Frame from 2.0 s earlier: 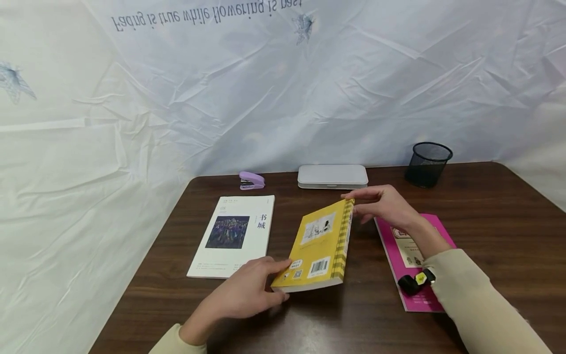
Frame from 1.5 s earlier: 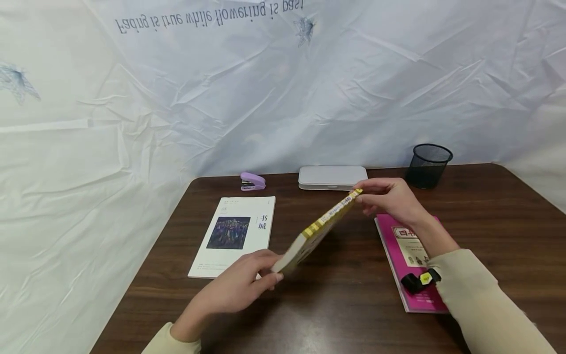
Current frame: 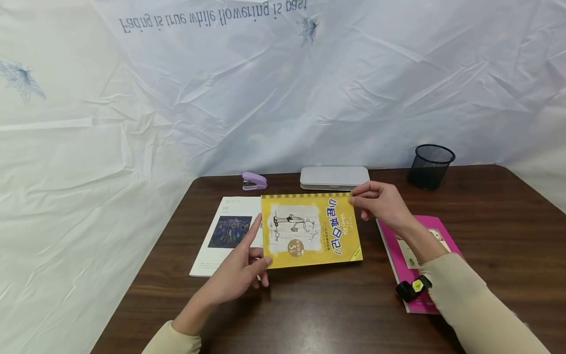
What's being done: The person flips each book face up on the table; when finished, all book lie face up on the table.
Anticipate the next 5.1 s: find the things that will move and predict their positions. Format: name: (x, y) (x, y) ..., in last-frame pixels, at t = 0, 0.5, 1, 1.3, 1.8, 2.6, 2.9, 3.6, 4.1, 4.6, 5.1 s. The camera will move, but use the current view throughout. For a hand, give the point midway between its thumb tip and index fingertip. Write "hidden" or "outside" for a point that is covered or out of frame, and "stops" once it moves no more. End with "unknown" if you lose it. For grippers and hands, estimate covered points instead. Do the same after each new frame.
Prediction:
yellow book: (310, 229) (304, 230) (301, 240) (301, 242) (303, 246) stops
left hand: (269, 238) (263, 240) (262, 249) (263, 254) (263, 257) (261, 258) (252, 244) (257, 234) (258, 233) (257, 234) (256, 240)
right hand: (354, 198) (347, 207) (343, 219) (342, 222) (343, 225) (340, 227) (341, 225) (349, 250) stops

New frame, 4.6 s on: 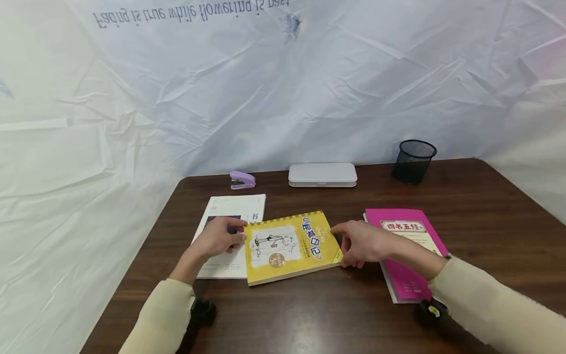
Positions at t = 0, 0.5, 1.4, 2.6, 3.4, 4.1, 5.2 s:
yellow book: (292, 246) (291, 247) (292, 246) (294, 245) (299, 241) (300, 237) (304, 226)
left hand: (246, 234) (245, 239) (244, 247) (247, 261) (257, 267) (270, 256) (279, 246)
right hand: (336, 250) (337, 248) (339, 237) (339, 225) (338, 218) (334, 217) (333, 219)

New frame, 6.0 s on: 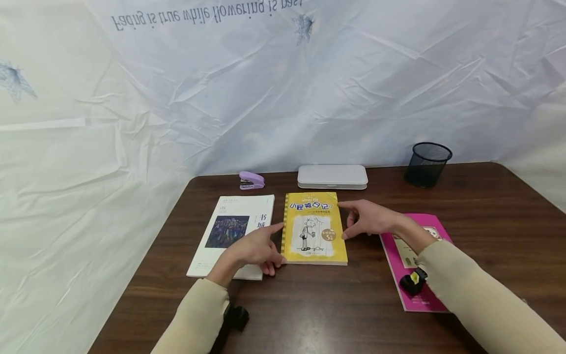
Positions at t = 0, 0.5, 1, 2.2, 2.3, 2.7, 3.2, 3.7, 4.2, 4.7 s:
left hand: (287, 244) (287, 243) (287, 243) (323, 251) (326, 251) (340, 256) (360, 261) (390, 274) (411, 278) (411, 280)
right hand: (342, 221) (342, 220) (342, 220) (366, 198) (373, 197) (401, 201) (431, 212) (439, 217) (438, 220) (437, 222)

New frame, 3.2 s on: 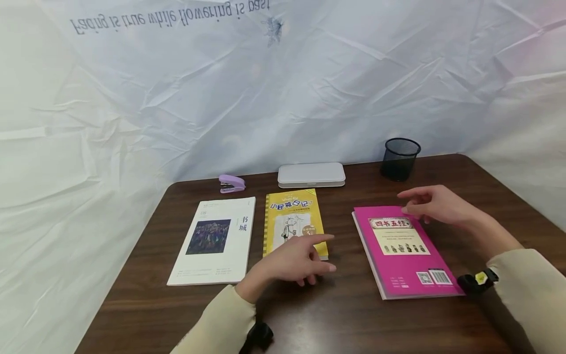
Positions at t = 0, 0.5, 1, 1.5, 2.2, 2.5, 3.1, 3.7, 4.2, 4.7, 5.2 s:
left hand: (338, 257) (367, 267) (386, 269) (387, 271) (384, 271) (382, 271) (380, 273) stops
right hand: (404, 204) (412, 209) (411, 212) (410, 214) (409, 215) (410, 217) (414, 217) (417, 210) stops

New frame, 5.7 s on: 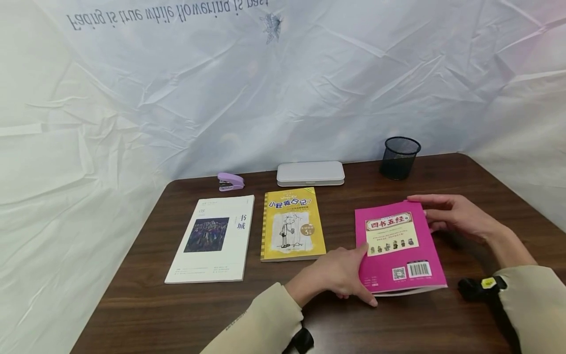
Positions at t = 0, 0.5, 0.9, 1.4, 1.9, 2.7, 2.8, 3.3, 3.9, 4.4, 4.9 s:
pink book: (396, 246) (395, 246) (394, 246) (390, 243) (390, 233) (386, 213) (385, 211) (378, 211) (367, 209) (362, 213) (356, 223)
left hand: (378, 276) (378, 278) (375, 278) (369, 278) (364, 270) (351, 223) (346, 214) (336, 211) (324, 212) (318, 218) (314, 225)
right hand: (420, 206) (420, 206) (422, 208) (422, 206) (427, 198) (435, 185) (435, 184) (428, 184) (416, 186) (407, 191) (399, 205)

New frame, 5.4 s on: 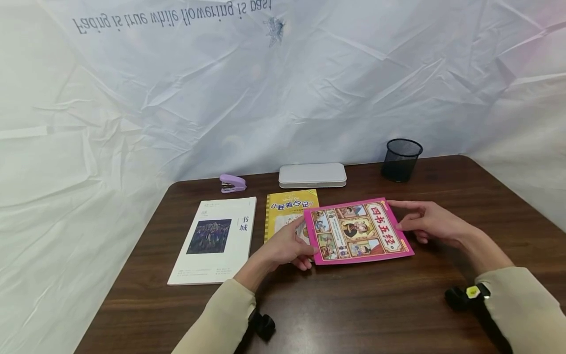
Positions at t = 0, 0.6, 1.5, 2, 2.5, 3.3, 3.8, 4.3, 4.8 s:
left hand: (316, 234) (318, 237) (318, 237) (307, 229) (310, 218) (308, 221) (307, 230) (310, 236) (320, 239)
right hand: (397, 214) (396, 218) (394, 219) (398, 226) (406, 244) (403, 243) (408, 238) (406, 233) (395, 228)

